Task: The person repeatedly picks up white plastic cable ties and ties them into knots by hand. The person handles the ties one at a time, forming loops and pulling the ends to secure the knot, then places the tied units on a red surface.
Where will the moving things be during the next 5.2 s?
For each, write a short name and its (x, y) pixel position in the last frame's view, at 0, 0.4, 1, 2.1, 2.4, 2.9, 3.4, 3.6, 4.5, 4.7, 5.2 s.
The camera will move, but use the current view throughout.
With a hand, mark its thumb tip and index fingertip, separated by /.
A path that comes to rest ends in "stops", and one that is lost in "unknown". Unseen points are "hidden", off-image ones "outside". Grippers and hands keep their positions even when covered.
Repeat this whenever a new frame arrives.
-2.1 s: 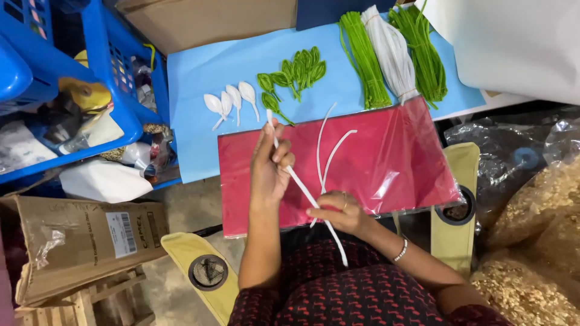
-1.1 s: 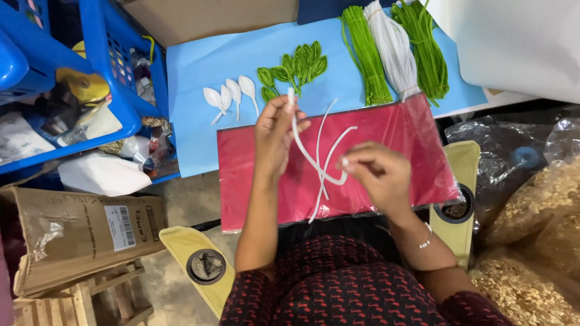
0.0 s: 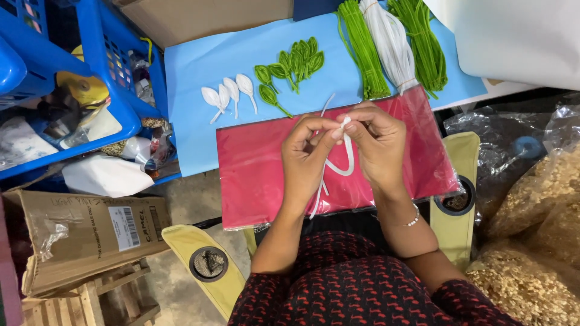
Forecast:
white pipe cleaner tie: (348, 156) (344, 134) (388, 114) (407, 113) (407, 113) (389, 108) (380, 124) (381, 129) (346, 131) (338, 129) (324, 123)
left hand: (339, 130)/(337, 123) (361, 141)/(343, 120) (360, 153)/(360, 148) (365, 148)/(363, 145) (365, 150)/(361, 148) (366, 148)/(358, 133) (379, 143)/(392, 138) (379, 145)/(396, 139) (356, 142)/(359, 123) (344, 134)/(340, 114) (333, 128)/(327, 109)
right hand: (345, 121)/(344, 116) (368, 104)/(363, 106) (438, 69)/(433, 75) (460, 67)/(465, 76) (464, 63)/(468, 77) (419, 65)/(424, 76) (386, 97)/(391, 101) (390, 97)/(391, 101) (366, 132)/(372, 129) (352, 153)/(356, 152) (346, 160)/(346, 156)

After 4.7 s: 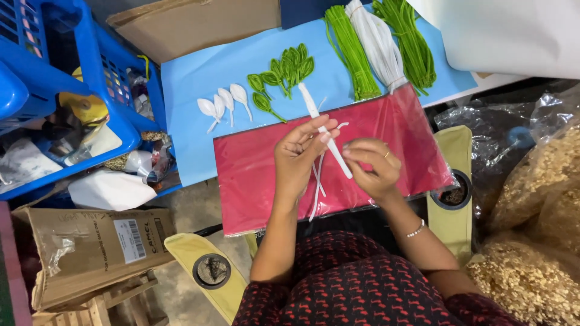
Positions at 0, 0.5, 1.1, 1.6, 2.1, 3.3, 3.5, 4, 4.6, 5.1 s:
white pipe cleaner tie: (324, 131) (312, 126) (317, 127) (319, 133) (339, 145) (312, 125) (315, 127) (315, 123) (316, 126) (312, 128)
left hand: (330, 136)/(326, 117) (320, 130)/(314, 113) (323, 134)/(320, 118) (318, 134)/(315, 115) (335, 138)/(335, 122) (319, 129)/(314, 107) (317, 130)/(316, 113) (316, 132)/(313, 132) (319, 135)/(325, 117) (314, 128)/(310, 112)
right hand: (340, 154)/(344, 152) (336, 161)/(336, 157) (341, 161)/(346, 154) (359, 157)/(351, 143) (347, 144)/(337, 147) (319, 145)/(322, 142) (318, 141)/(322, 143) (318, 139)/(323, 142) (319, 140)/(322, 143) (325, 149)/(327, 134)

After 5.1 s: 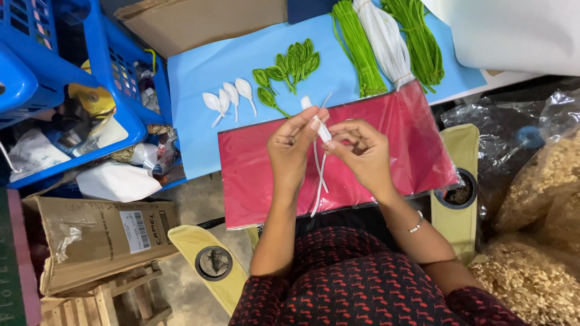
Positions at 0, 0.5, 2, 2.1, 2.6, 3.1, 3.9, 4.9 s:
white pipe cleaner tie: (316, 122) (327, 127) (332, 131) (327, 132) (343, 134) (343, 127) (340, 144) (314, 135)
left hand: (319, 123)/(315, 107) (328, 127)/(334, 118) (337, 136)/(344, 124) (331, 137)/(339, 128) (332, 145)/(329, 136) (336, 139)/(330, 134) (340, 157)/(349, 155) (312, 153)/(317, 149)
right hand: (329, 144)/(332, 129) (327, 146)/(326, 136) (330, 146)/(330, 146) (334, 144)/(330, 139) (351, 135)/(344, 127) (340, 128)/(342, 119) (343, 143)/(339, 131) (298, 205)/(287, 188)

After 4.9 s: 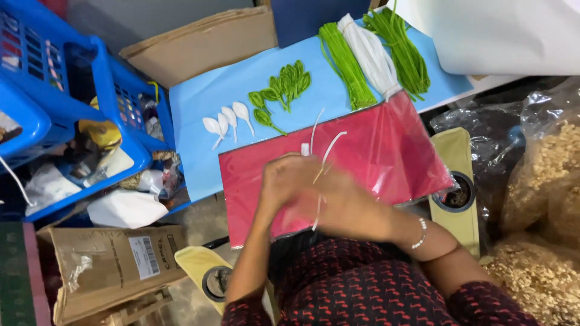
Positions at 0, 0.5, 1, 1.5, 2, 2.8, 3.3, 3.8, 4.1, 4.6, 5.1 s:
white pipe cleaner tie: (305, 151) (301, 166) (284, 146) (278, 183) (295, 187) (320, 200) (311, 171) (271, 160) (267, 158) (294, 151) (289, 146)
white pipe cleaner tie: (324, 168) (324, 168) (324, 168) (324, 168) (321, 164) (470, 86) (347, 192) (285, 173) (289, 173) (306, 174) (298, 175)
left hand: (305, 168)/(309, 164) (302, 176)/(311, 170) (289, 153)/(293, 147) (283, 185)/(284, 176) (299, 188)/(301, 181) (321, 200)/(326, 193) (308, 169)/(315, 162) (266, 158)/(273, 151) (264, 154)/(270, 147) (296, 143)/(303, 143) (293, 138)/(299, 139)

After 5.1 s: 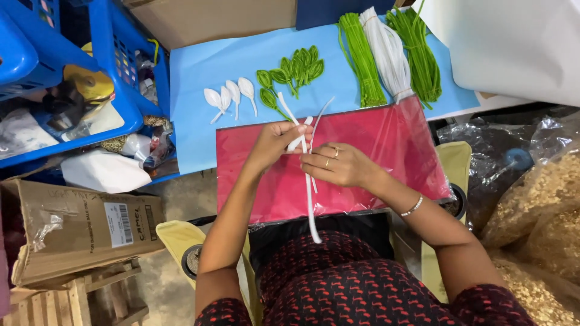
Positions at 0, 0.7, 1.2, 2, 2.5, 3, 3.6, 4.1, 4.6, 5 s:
white pipe cleaner tie: (300, 134) (282, 113) (308, 127) (288, 91) (327, 103) (336, 136) (334, 147) (342, 154) (349, 155) (343, 157)
white pipe cleaner tie: (306, 166) (301, 146) (310, 160) (308, 135) (325, 158) (348, 161) (350, 141) (356, 130) (357, 130) (366, 131)
left hand: (306, 127)/(310, 128) (285, 105)/(289, 106) (316, 122)/(319, 125) (293, 85)/(297, 87) (329, 116)/(327, 126) (344, 132)/(332, 149) (343, 165)/(347, 157) (342, 155)/(347, 155) (337, 153)/(345, 157) (339, 159)/(346, 159)
right hand: (307, 169)/(305, 168) (336, 222)/(330, 213) (336, 215)/(339, 221) (338, 225)/(333, 222) (342, 121)/(341, 116) (342, 108)/(331, 90) (362, 102)/(358, 103) (379, 87)/(379, 88) (375, 96)/(376, 75) (392, 86)/(395, 74)

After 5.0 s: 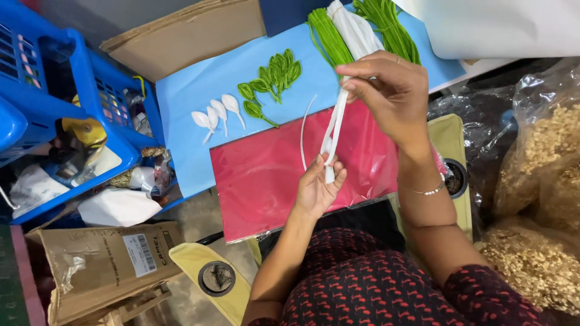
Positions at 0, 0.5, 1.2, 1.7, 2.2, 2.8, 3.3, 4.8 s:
white pipe cleaner tie: (326, 154) (318, 147) (316, 125) (310, 90) (296, 93) (269, 95) (275, 105) (276, 112)
white pipe cleaner tie: (336, 127) (341, 128) (342, 107) (313, 106) (295, 94) (281, 104) (286, 116) (291, 120)
left hand: (323, 157)/(329, 155) (320, 154)/(322, 150) (316, 129)/(319, 129) (324, 111)/(320, 92) (301, 94)/(308, 96) (270, 92)/(278, 89) (273, 98)/(284, 98) (279, 113)/(287, 107)
right hand: (341, 81)/(340, 70) (362, 79)/(382, 63) (369, 66)/(403, 78) (322, 87)/(335, 78) (339, 68)/(345, 64) (318, 124)/(318, 122) (326, 146)/(327, 141) (338, 131)/(346, 124)

